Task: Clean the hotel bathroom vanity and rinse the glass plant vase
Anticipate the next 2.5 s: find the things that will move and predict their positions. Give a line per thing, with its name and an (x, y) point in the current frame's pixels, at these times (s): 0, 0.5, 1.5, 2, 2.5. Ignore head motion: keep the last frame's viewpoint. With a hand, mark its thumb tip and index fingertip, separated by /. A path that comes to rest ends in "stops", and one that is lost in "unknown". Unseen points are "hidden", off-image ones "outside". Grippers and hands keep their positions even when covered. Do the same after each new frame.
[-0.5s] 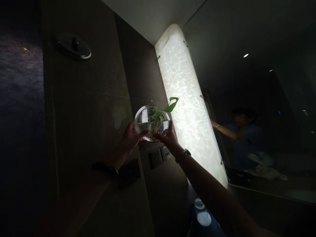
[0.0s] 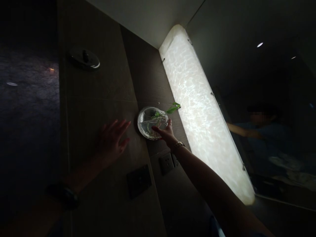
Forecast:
left hand: (128, 136)/(129, 122) (112, 146)/(116, 132) unknown

